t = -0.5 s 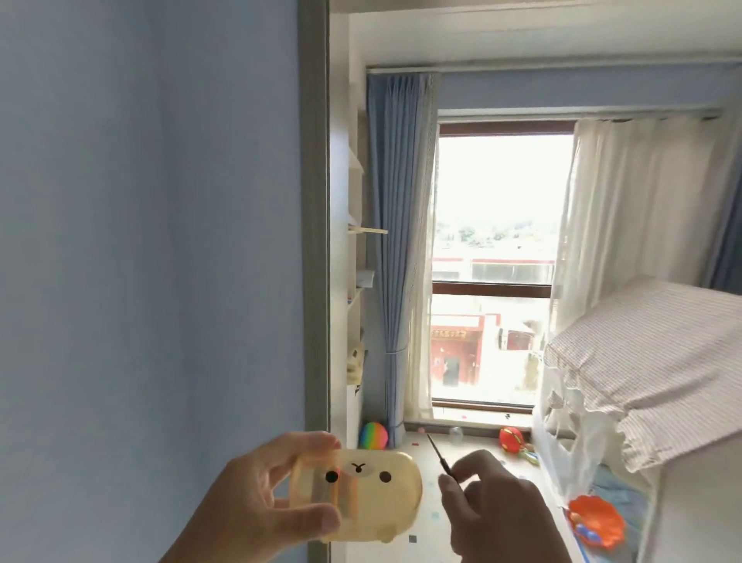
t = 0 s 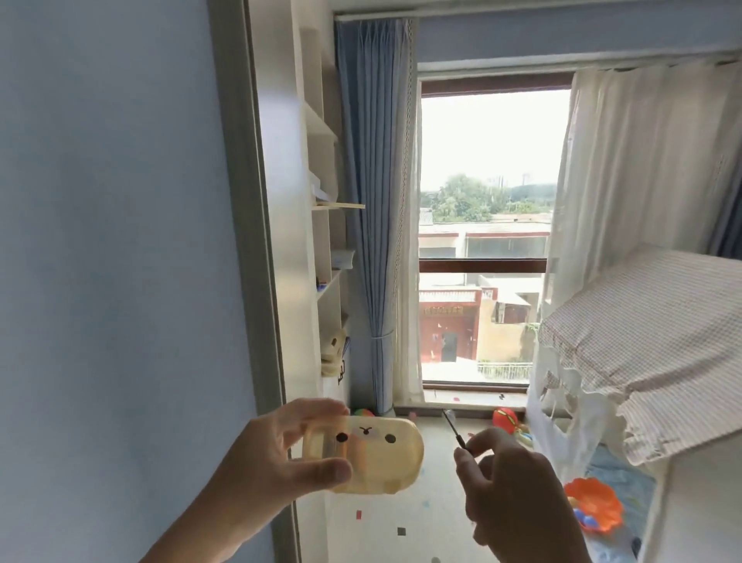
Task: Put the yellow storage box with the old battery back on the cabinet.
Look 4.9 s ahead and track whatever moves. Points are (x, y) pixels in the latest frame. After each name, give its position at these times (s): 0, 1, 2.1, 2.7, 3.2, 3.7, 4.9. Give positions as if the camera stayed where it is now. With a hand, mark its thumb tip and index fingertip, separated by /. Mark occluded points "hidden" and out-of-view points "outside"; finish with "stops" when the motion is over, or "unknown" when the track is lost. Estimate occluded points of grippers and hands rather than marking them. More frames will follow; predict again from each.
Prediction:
yellow bear-face storage box: (364, 455) (441, 296) (441, 261) (430, 253) (388, 254) (355, 260) (332, 270)
small black screwdriver: (461, 442) (483, 297) (469, 265) (450, 254) (402, 254) (362, 254) (336, 267)
left hand: (357, 478)/(349, 412) (442, 292)/(435, 283) (444, 257)/(437, 253) (436, 248)/(425, 247) (396, 251)/(382, 250) (358, 259)/(350, 255) (332, 268)/(324, 266)
right hand: (453, 448)/(461, 459) (480, 299)/(483, 304) (468, 266)/(470, 269) (450, 255)/(452, 257) (401, 254)/(402, 256) (363, 254)/(364, 258) (338, 273)/(341, 269)

